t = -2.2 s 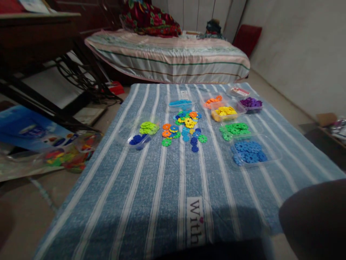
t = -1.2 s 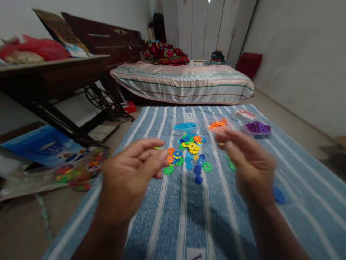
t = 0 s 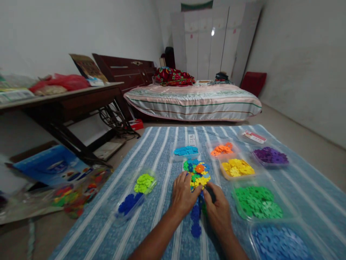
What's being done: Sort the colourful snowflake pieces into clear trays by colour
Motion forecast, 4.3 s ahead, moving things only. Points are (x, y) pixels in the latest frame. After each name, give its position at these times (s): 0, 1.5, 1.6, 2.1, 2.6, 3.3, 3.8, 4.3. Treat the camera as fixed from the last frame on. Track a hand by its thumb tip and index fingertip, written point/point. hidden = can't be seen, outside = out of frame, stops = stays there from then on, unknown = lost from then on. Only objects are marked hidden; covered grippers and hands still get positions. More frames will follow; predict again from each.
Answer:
orange snowflake piece: hidden hidden hidden (173, 212) (170, 217) (166, 221) (179, 199) hidden
left hand: (198, 185)/(191, 174) (197, 205)/(203, 193) (193, 208)/(198, 194) (182, 208)/(177, 191) (175, 218)/(174, 205) (169, 221)/(175, 219) (181, 195)/(181, 193) (206, 150)/(206, 150)

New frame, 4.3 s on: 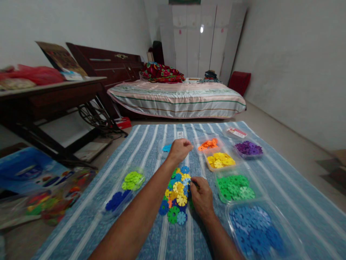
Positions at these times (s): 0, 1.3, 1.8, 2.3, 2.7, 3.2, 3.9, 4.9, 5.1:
left hand: (193, 146)/(193, 146) (177, 188)/(176, 190) (180, 175)/(175, 180) (187, 174)/(188, 176) (177, 192)/(180, 189) (186, 180)/(182, 181) (172, 197)/(174, 198) (205, 159)/(205, 155) (194, 173)/(194, 173)

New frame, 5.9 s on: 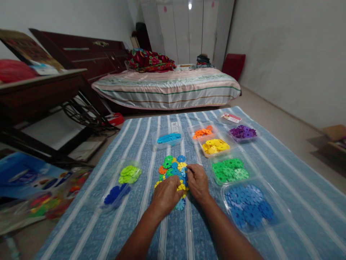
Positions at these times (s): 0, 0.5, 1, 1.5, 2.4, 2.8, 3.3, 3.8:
left hand: (179, 192)/(178, 190) (180, 173)/(177, 173) (185, 174)/(184, 176) (186, 182)/(184, 181) (191, 177)/(191, 180) (170, 208)/(174, 198) (170, 204)/(168, 208) (198, 168)/(199, 164)

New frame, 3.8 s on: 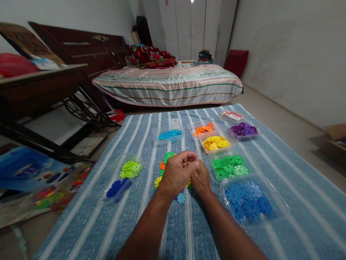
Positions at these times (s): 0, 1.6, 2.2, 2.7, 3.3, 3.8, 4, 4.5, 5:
yellow snowflake piece: (158, 183) (202, 142) hidden hidden hidden hidden hidden hidden hidden
yellow snowflake piece: (182, 181) (182, 181) (182, 181) (183, 182) (202, 139) hidden hidden hidden hidden
left hand: (198, 164)/(199, 159) (195, 147)/(194, 146) (181, 178)/(179, 178) (181, 181)/(180, 182) (202, 144)/(202, 143) (172, 182)/(176, 182) (171, 188)/(176, 184) (171, 183)/(173, 186) (191, 129)/(190, 127)

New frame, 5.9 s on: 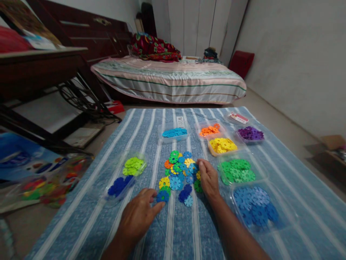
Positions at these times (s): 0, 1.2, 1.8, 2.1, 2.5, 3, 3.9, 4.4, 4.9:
green snowflake piece: (166, 191) hidden (169, 196) (204, 179) hidden hidden hidden hidden hidden
dark blue snowflake piece: (184, 195) (184, 195) (184, 195) (184, 195) (184, 195) (185, 193) (160, 186) hidden hidden
left hand: (162, 202)/(158, 199) (193, 188)/(194, 192) (168, 195)/(163, 200) (202, 178)/(200, 182) (193, 166)/(194, 170) (184, 197)/(182, 200) (159, 187)/(156, 192) (120, 179)/(121, 181) (183, 206)/(186, 200)

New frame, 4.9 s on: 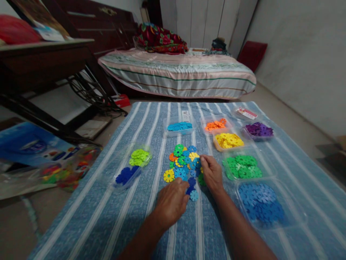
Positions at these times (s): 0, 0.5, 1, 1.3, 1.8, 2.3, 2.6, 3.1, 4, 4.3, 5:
dark blue snowflake piece: (189, 191) (191, 192) (177, 189) (123, 172) hidden hidden hidden hidden hidden hidden hidden
light blue snowflake piece: (194, 195) (194, 195) (194, 195) (194, 195) (194, 195) (194, 195) (194, 195) (194, 195) (200, 194) (200, 193) (184, 137)
left hand: (186, 197)/(189, 192) (189, 197)/(191, 192) (176, 190)/(171, 198) (124, 175)/(119, 184) (135, 171)/(135, 175) (193, 183)/(192, 182) (187, 184)/(185, 190) (120, 172)/(116, 181) (196, 198)/(195, 195) (193, 192)/(191, 198) (180, 142)/(178, 140)

